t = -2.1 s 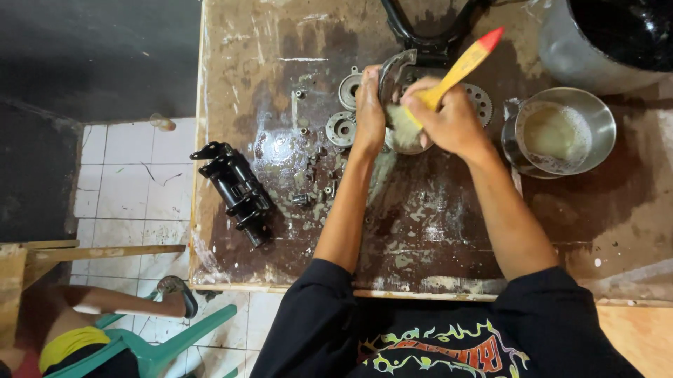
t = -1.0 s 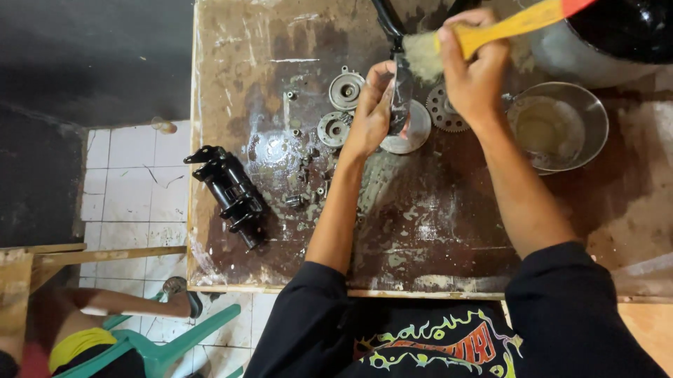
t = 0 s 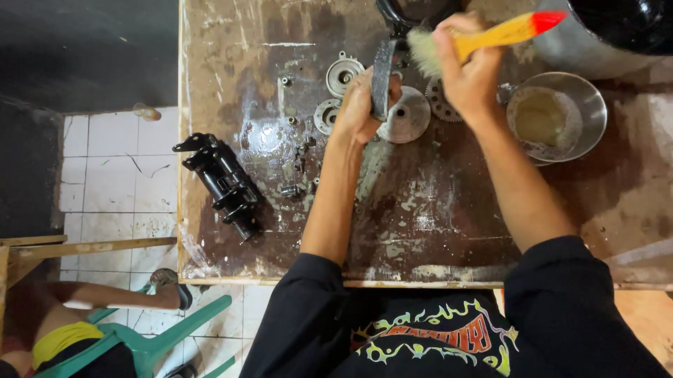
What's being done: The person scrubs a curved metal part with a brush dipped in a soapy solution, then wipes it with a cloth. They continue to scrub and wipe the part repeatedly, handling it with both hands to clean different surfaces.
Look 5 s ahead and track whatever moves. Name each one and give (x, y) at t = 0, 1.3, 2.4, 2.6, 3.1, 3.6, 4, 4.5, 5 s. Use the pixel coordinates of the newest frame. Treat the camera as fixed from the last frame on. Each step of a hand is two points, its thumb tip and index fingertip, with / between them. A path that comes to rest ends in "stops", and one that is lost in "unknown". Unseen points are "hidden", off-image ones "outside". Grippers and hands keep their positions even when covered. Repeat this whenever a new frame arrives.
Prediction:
curved metal brake shoe: (382, 80) (366, 104) (368, 76) (397, 91) (432, 85) (424, 77) (407, 92) (401, 85) (395, 87)
yellow paintbrush with red tip: (484, 39) (569, 105) (591, 92) (624, 79) (505, 56) (491, 54) (478, 78) (445, 81) (437, 76)
left hand: (380, 66)/(396, 65) (426, 136)/(404, 83) (349, 58)/(376, 59) (386, 75)/(411, 78) (417, 80)/(438, 63) (401, 65)/(428, 51) (395, 63)/(414, 83) (376, 66)/(412, 59) (381, 71)/(399, 70)
right hand: (440, 33)/(442, 31) (536, 115)/(549, 109) (566, 92)/(576, 88) (606, 63)/(602, 59) (467, 61)/(474, 45) (458, 43)/(467, 25) (443, 60)/(452, 44) (414, 71)/(420, 62) (404, 78)/(411, 72)

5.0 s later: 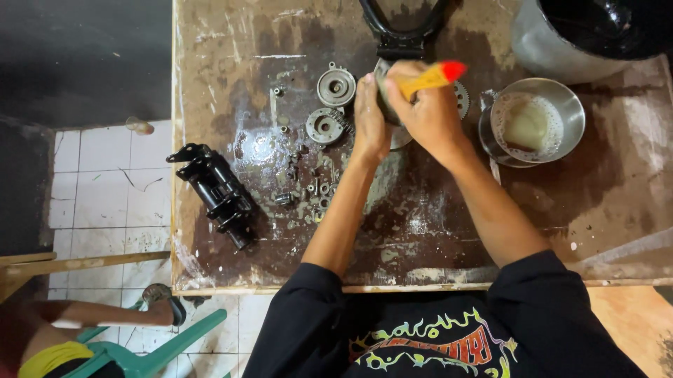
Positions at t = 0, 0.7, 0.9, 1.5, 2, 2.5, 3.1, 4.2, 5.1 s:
curved metal brake shoe: (382, 92) (383, 107) (385, 111) (377, 101) (390, 114) (410, 105) (386, 76) (370, 80) (477, 64)
yellow paintbrush with red tip: (421, 81) (441, 88) (436, 90) (425, 82) (433, 67) (513, 59) (581, 84) (596, 57) (596, 57)
left hand: (367, 77)/(384, 76) (358, 67)/(368, 56) (364, 69)/(381, 60) (350, 68)/(363, 59) (369, 70)/(385, 63) (413, 81)/(419, 72) (379, 75)/(379, 49) (359, 80)/(364, 50) (527, 68)/(507, 70)
right hand: (389, 83)/(395, 77) (415, 99)/(415, 85) (393, 106)/(392, 94) (403, 97)/(407, 85) (396, 80)/(398, 72) (471, 37)/(481, 28) (550, 110)/(572, 95) (526, 140)/(523, 137) (557, 83)/(542, 102)

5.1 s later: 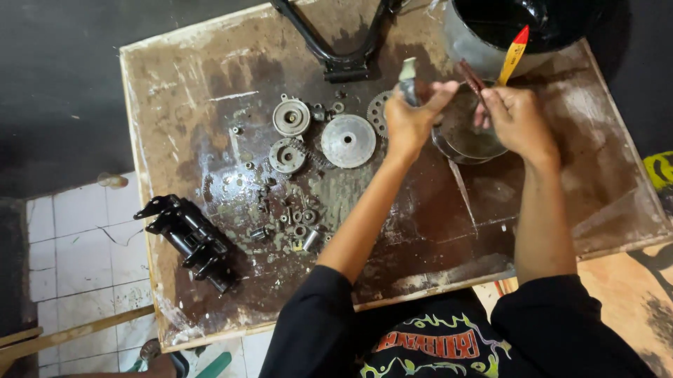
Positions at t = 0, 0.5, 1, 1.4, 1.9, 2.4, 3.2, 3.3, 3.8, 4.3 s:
curved metal brake shoe: (408, 88) (434, 79) (454, 84) (466, 94) (463, 92) (450, 91) (406, 108) (396, 116) (350, 117) (324, 87)
small reddish-brown abrasive cloth: (472, 79) (465, 93) (475, 99) (479, 95) (482, 90) (488, 96) (492, 96) (493, 98) (423, 93) (336, 85)
left hand: (451, 87)/(435, 90) (460, 93)/(435, 85) (468, 98)/(448, 68) (475, 106)/(464, 70) (473, 104)/(454, 76) (476, 109)/(463, 82) (411, 86)/(409, 93) (376, 89)/(385, 88) (318, 95)/(345, 97) (331, 96)/(339, 91)
right hand: (484, 92)/(477, 111) (469, 105)/(479, 87) (465, 109)/(472, 78) (469, 116)/(472, 91) (487, 100)/(491, 92) (502, 97)/(502, 96) (477, 100)/(498, 76) (474, 103)/(499, 76) (422, 98)/(418, 81) (336, 107)/(342, 69)

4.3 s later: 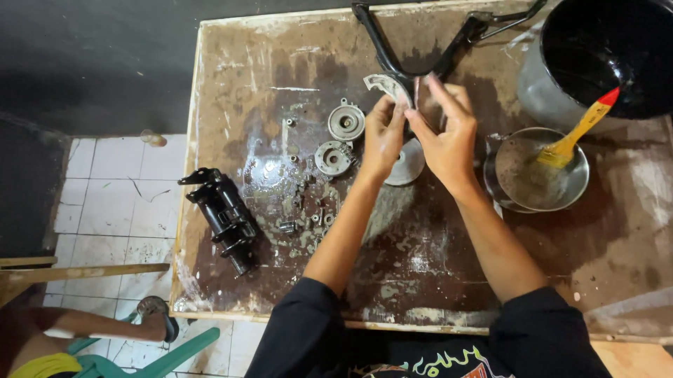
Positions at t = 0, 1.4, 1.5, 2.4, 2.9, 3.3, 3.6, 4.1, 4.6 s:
curved metal brake shoe: (399, 91) (417, 114) (410, 134) (423, 137) (422, 136) (428, 102) (434, 98) (429, 93) (415, 87)
small reddish-brown abrasive cloth: (417, 92) hidden hidden (440, 98) (437, 86) (434, 76) (441, 81) (437, 72) (414, 125)
left hand: (404, 102)/(412, 99) (407, 137)/(417, 146) (411, 145)/(415, 150) (419, 124)/(423, 151) (418, 126)/(413, 155) (430, 112)/(421, 126) (437, 117)/(428, 126) (434, 110)/(433, 118) (419, 100)/(423, 113)
right hand: (411, 114)/(429, 78) (398, 161)/(381, 149) (419, 144)/(404, 125) (450, 111)/(437, 89) (451, 109)/(433, 88) (447, 87)/(430, 65) (447, 98)/(439, 66) (446, 86)/(433, 58) (413, 141)/(412, 106)

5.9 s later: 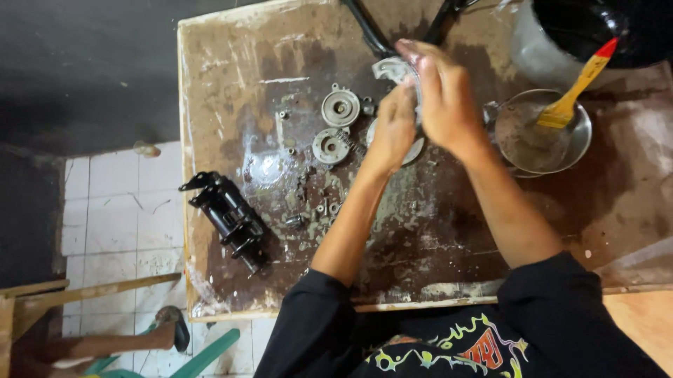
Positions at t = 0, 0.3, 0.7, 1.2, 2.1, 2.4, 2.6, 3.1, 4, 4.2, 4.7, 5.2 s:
curved metal brake shoe: (405, 78) (392, 73) (425, 108) (398, 77) (390, 122) (396, 126) (386, 98) (397, 88) (399, 78) (422, 87) (435, 83) (393, 110)
small reddish-brown abrasive cloth: (408, 55) (404, 57) (405, 58) (404, 61) (404, 80) (412, 77) hidden hidden (399, 113) (427, 57) (462, 80) (428, 101)
left hand: (410, 87)/(428, 78) (405, 91)/(422, 82) (425, 113)/(418, 125) (405, 94)/(406, 104) (380, 108)/(390, 110) (389, 117)/(401, 136) (382, 110)/(396, 121) (409, 105)/(402, 105) (402, 100)/(419, 107) (424, 100)/(421, 107) (427, 121)/(420, 93) (382, 108)/(385, 100)
right hand: (428, 61)/(405, 44) (413, 77)/(399, 50) (421, 54)/(396, 54) (412, 86)/(399, 55) (419, 89)/(403, 59) (424, 87)/(404, 68) (407, 132)/(385, 109) (418, 111)/(407, 80) (409, 127)/(393, 111) (443, 74)/(425, 55) (453, 76)/(446, 73) (427, 118)/(425, 101)

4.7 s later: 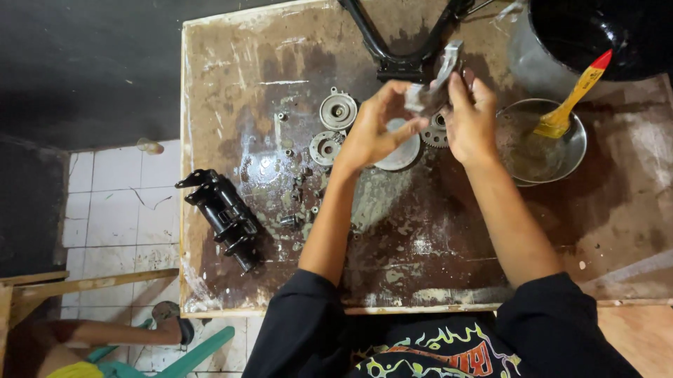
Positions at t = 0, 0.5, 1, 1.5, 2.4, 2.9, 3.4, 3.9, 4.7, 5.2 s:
curved metal brake shoe: (436, 84) (395, 110) (384, 119) (388, 143) (379, 156) (382, 150) (385, 145) (395, 128) (379, 138) (383, 131)
small reddish-brown abrasive cloth: (465, 82) (431, 102) (395, 133) (390, 144) (376, 171) (422, 114) (425, 116) (437, 99) (387, 126) (403, 130)
left hand: (427, 123)/(421, 94) (384, 108)/(387, 100) (376, 115)/(378, 105) (379, 115)/(407, 118) (365, 127)/(387, 146) (371, 119)/(399, 124) (391, 143)/(392, 130) (398, 150)/(388, 121) (364, 133)/(378, 145) (372, 132)/(387, 138)
right hand: (456, 77)/(449, 74) (429, 119)/(428, 102) (406, 149)/(399, 133) (406, 161)/(385, 146) (398, 186)/(372, 166) (437, 137)/(421, 106) (420, 129)/(415, 122) (425, 110)/(428, 87) (391, 143)/(379, 124) (395, 144)/(397, 111)

